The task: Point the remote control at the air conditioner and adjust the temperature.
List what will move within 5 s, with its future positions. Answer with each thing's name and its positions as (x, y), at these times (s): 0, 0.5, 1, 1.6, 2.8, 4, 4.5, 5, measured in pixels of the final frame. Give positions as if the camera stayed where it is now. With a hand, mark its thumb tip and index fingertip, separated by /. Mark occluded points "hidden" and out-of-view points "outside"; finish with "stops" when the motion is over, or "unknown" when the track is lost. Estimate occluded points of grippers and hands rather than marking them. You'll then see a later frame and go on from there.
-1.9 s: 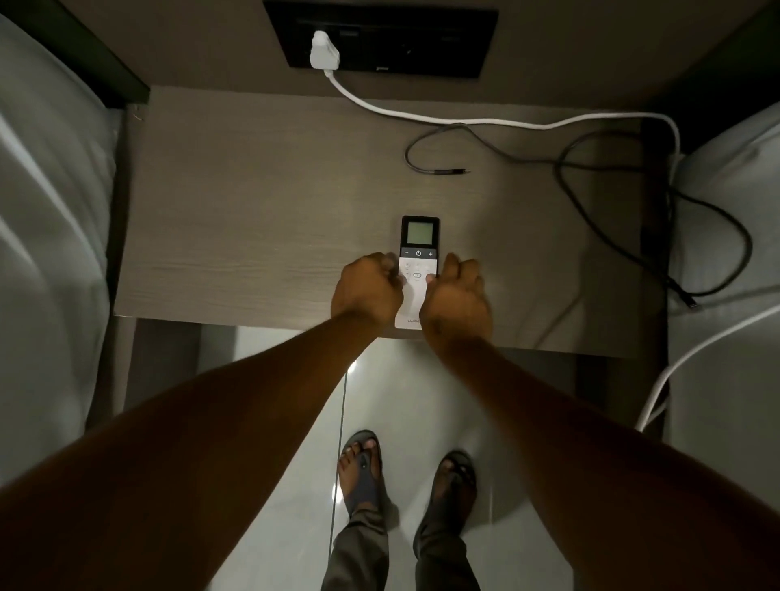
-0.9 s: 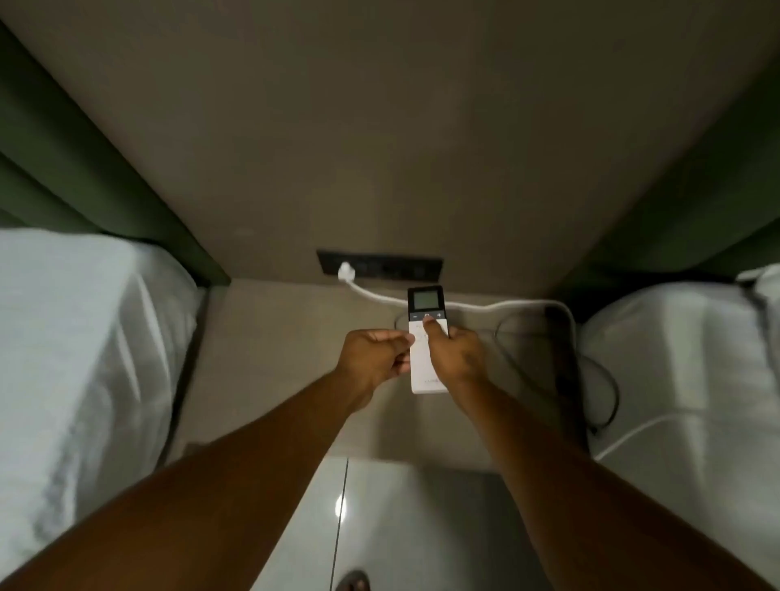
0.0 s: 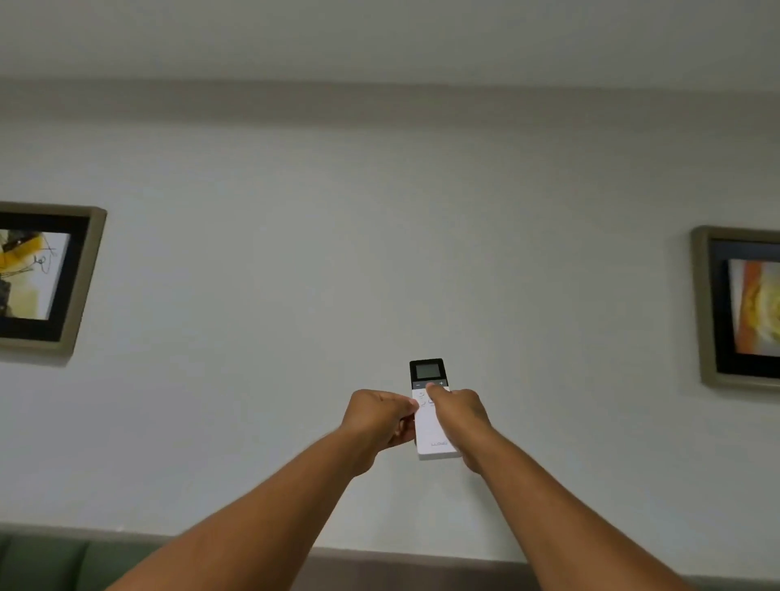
white and black remote control: (433, 407) (393, 404) outside hidden hidden hidden hidden hidden
left hand: (411, 409)/(414, 416) (331, 381)/(323, 356) outside unknown
right hand: (432, 391)/(430, 408) (387, 390)/(378, 405) outside unknown

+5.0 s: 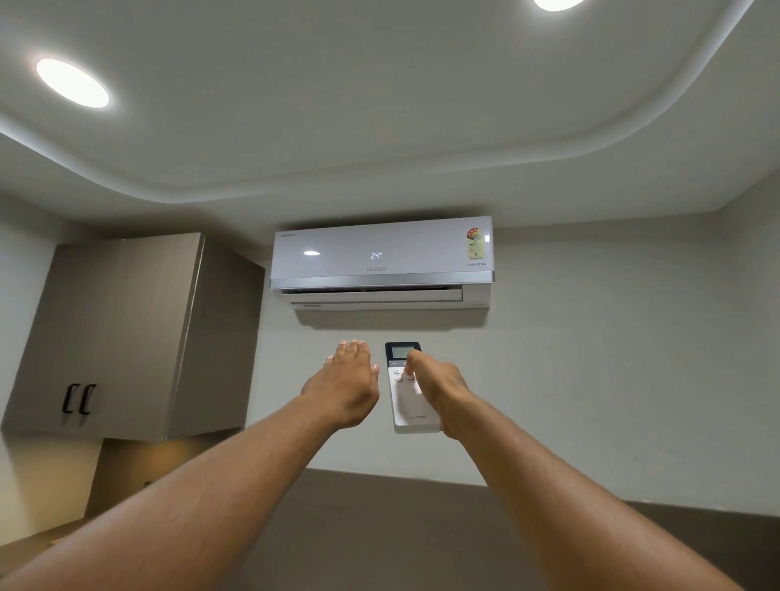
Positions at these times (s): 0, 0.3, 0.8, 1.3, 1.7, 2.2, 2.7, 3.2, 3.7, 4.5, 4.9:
white and black remote control: (409, 385) (411, 384) (422, 383) (427, 381) (427, 380) (421, 380) (421, 376) (417, 376) (414, 376) (408, 375) (406, 374)
right hand: (408, 370)/(407, 379) (410, 369)/(409, 378) (419, 368)/(418, 376) (424, 366)/(424, 374) (425, 366)/(424, 375) (417, 366)/(417, 373) (418, 363)/(417, 370) (414, 363)/(413, 370) (411, 363)/(410, 370) (404, 362)/(404, 370) (403, 362)/(403, 370)

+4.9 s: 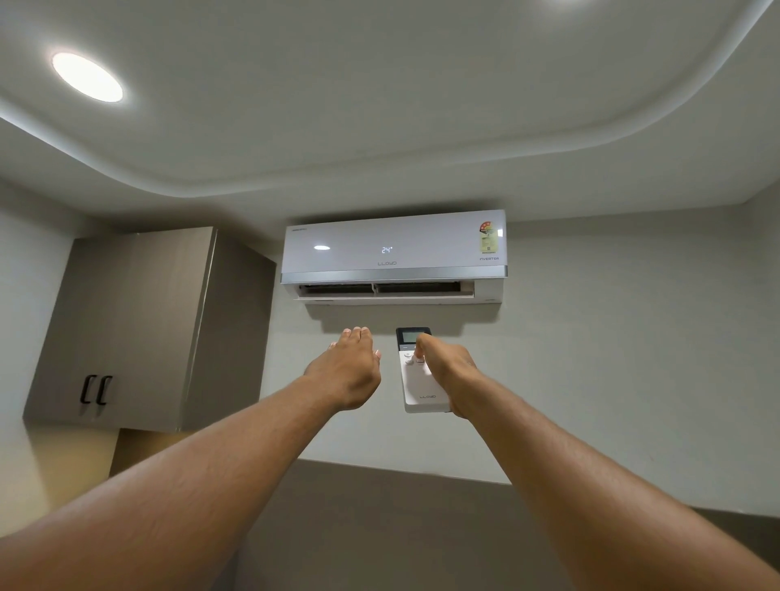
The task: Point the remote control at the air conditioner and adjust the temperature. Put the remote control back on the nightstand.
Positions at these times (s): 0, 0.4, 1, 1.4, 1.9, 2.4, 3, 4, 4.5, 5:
white and black remote control: (419, 368) (421, 373) (418, 375) (410, 372) (504, 389) outside hidden hidden hidden hidden
left hand: (375, 351)/(364, 328) (374, 353)/(364, 331) (370, 358)/(359, 335) (365, 361)/(354, 338) (463, 375)/(450, 355) outside unknown
right hand: (416, 356)/(416, 364) (419, 362)/(420, 368) (415, 363)/(414, 370) (409, 361)/(409, 367) (503, 376)/(500, 383) outside unknown

